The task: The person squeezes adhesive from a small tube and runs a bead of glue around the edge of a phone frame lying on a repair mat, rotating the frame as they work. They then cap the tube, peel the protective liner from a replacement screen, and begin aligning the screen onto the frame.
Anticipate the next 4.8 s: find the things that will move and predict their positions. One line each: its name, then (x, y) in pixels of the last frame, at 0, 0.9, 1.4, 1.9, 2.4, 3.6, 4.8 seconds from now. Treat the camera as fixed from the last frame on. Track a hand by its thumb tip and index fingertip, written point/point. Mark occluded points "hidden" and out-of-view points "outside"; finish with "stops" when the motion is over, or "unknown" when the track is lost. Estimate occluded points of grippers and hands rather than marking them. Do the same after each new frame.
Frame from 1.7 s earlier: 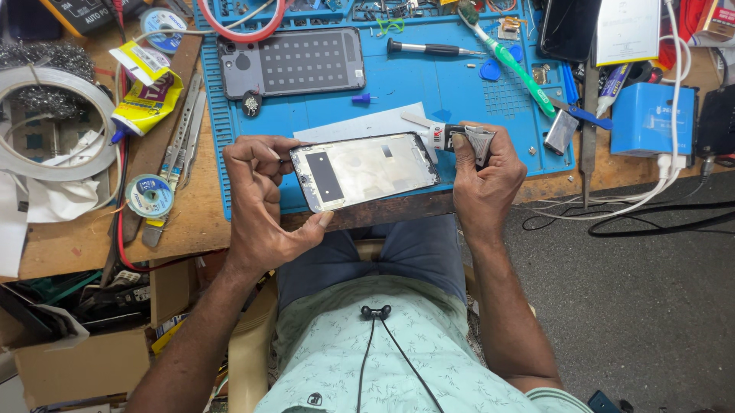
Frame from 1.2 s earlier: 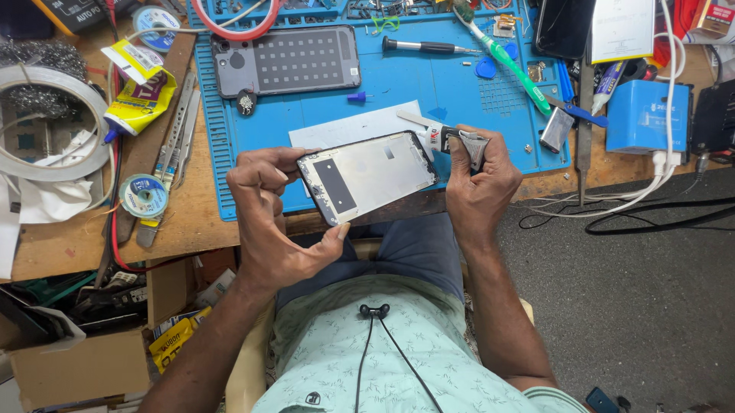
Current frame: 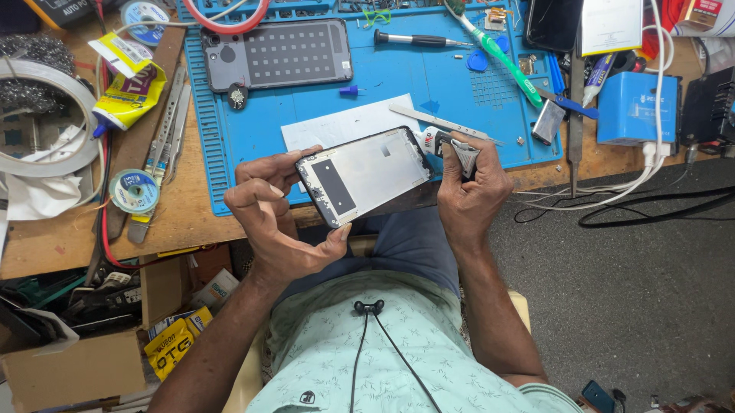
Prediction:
small white and black glue tube: (451, 149) (451, 158) (452, 160) (452, 163) (453, 165) (461, 176) (470, 191)
left hand: (348, 223)/(277, 191) (377, 226)/(306, 150) (385, 233)/(324, 147) (385, 232)/(323, 149) (384, 230)/(321, 150) (386, 231)/(324, 155) (386, 237)/(324, 162)
right hand: (444, 146)/(453, 139) (443, 155)/(454, 148) (445, 157)/(454, 147) (447, 159)/(455, 151) (448, 163)/(455, 155) (456, 172)/(462, 168) (466, 188)/(471, 182)

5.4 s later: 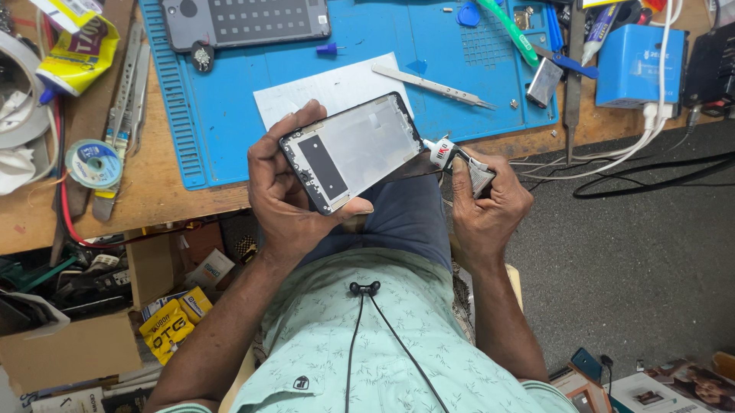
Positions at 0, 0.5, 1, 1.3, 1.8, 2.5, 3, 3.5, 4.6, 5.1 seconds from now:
black and silver phone frame: (351, 151) (355, 156) (340, 138) (325, 123) (328, 116) stops
small white and black glue tube: (462, 163) (464, 169) (508, 161) (384, 149) (318, 146) (312, 148) (316, 148) (317, 151) (318, 156) (315, 165)
left hand: (368, 211)/(297, 122) (369, 224)/(303, 137) (358, 214)/(289, 124) (313, 184)/(262, 85) (307, 178)/(264, 79) (308, 176)/(261, 78) (308, 177)/(260, 77) (309, 177)/(261, 77) (308, 171)/(258, 76) (304, 168)/(257, 75)
right hand: (455, 162)/(462, 155) (459, 165)/(466, 159) (507, 159)/(509, 154) (384, 151)/(390, 136) (316, 148)/(318, 127) (309, 152)/(310, 131) (314, 157)/(318, 138) (315, 157)/(318, 142) (316, 160)/(317, 145) (312, 169)/(311, 155)

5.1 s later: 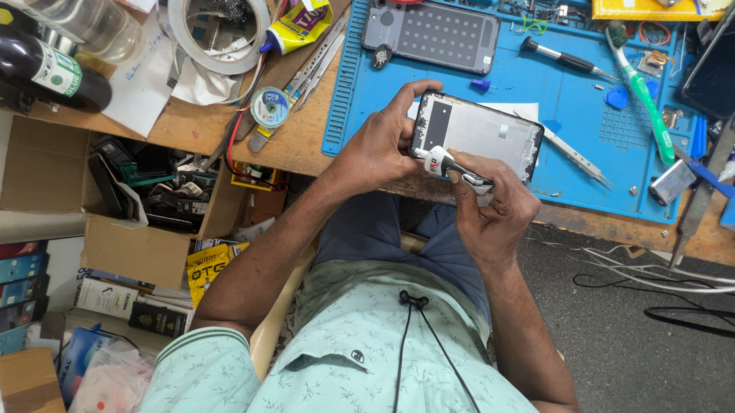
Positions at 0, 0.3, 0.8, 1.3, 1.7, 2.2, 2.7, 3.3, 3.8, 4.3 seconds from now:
small white and black glue tube: (457, 169) (457, 171) (464, 170) (467, 168) (471, 168) (477, 170) (490, 167) (482, 171) (482, 170) (490, 169)
right hand: (451, 171)/(459, 160) (451, 172)/(459, 161) (456, 167)/(465, 158) (459, 164)/(468, 156) (463, 164)/(472, 156) (470, 166)/(478, 157) (482, 165)/(493, 155) (475, 169)/(484, 157) (475, 169)/(485, 159) (482, 166)/(490, 156)

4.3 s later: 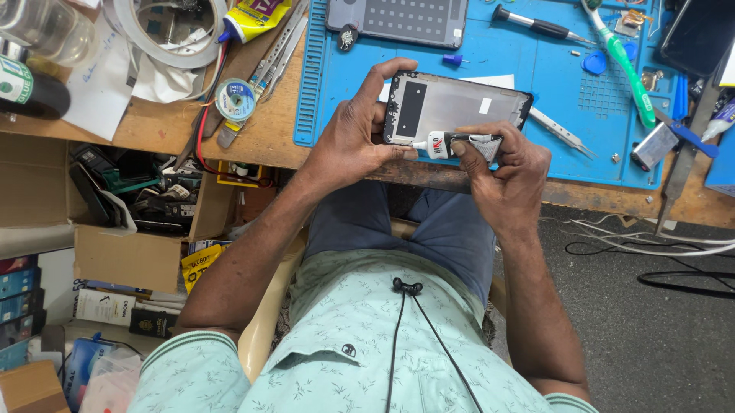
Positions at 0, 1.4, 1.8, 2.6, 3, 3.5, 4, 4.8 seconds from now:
small white and black glue tube: (462, 146) (481, 147) (487, 149) (496, 153) (503, 153) (500, 154) (504, 153) (508, 155)
right hand: (453, 144)/(461, 132) (472, 145)/(481, 134) (478, 145)/(487, 134) (489, 152)/(498, 141) (496, 151)/(506, 139) (493, 151)/(503, 139) (495, 151)/(504, 140) (501, 154)/(511, 143)

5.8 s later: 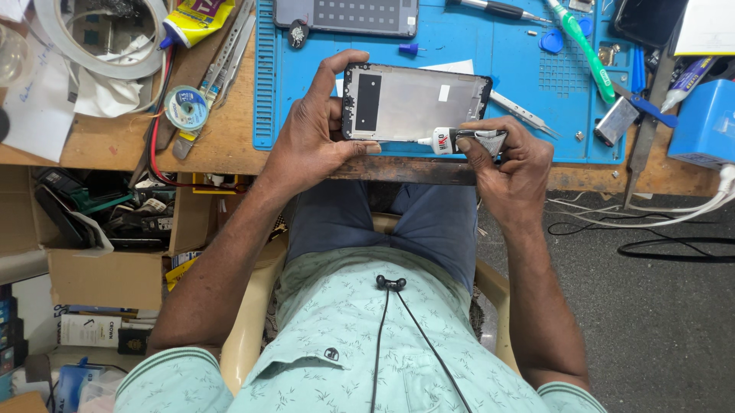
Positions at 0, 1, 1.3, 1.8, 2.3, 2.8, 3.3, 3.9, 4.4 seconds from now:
black and silver phone frame: (416, 103) (405, 97) (401, 100) (399, 100) (398, 100) (399, 100) (399, 99) (392, 88) (389, 86)
small white and black glue tube: (466, 141) (505, 151) (483, 148) (472, 144) (471, 143) (473, 142) (477, 142) (477, 136) (459, 132)
left hand: (376, 149)/(356, 54) (382, 148)/(348, 64) (380, 153)/(341, 80) (377, 151)/(340, 79) (377, 153)/(340, 80) (376, 152)/(341, 80) (375, 152)/(340, 80) (356, 134)/(331, 39) (355, 133)/(328, 36)
right hand: (459, 141)/(466, 128) (499, 148)/(510, 140) (477, 147)/(487, 137) (466, 144)/(475, 135) (464, 142)/(473, 132) (467, 141)/(475, 132) (470, 141)/(479, 131) (470, 136)/(480, 126) (451, 133)/(459, 121)

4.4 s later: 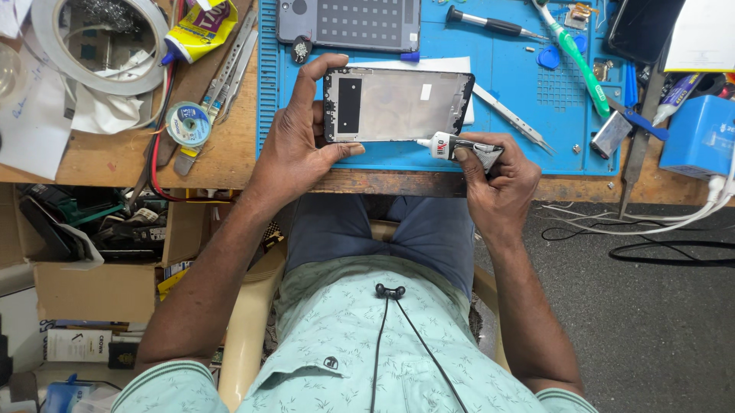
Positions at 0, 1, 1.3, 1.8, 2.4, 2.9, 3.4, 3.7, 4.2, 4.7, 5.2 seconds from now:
small white and black glue tube: (464, 149) (468, 149) (467, 147) (468, 148) (473, 147) (475, 151) (475, 148) (476, 147) stops
right hand: (457, 150)/(464, 138) (461, 148)/(469, 139) (460, 147)/(469, 139) (461, 148)/(469, 138) (464, 146)/(473, 136) (468, 148)/(475, 138) (468, 146)/(474, 139) (469, 145)/(476, 138) (471, 144)/(477, 137) stops

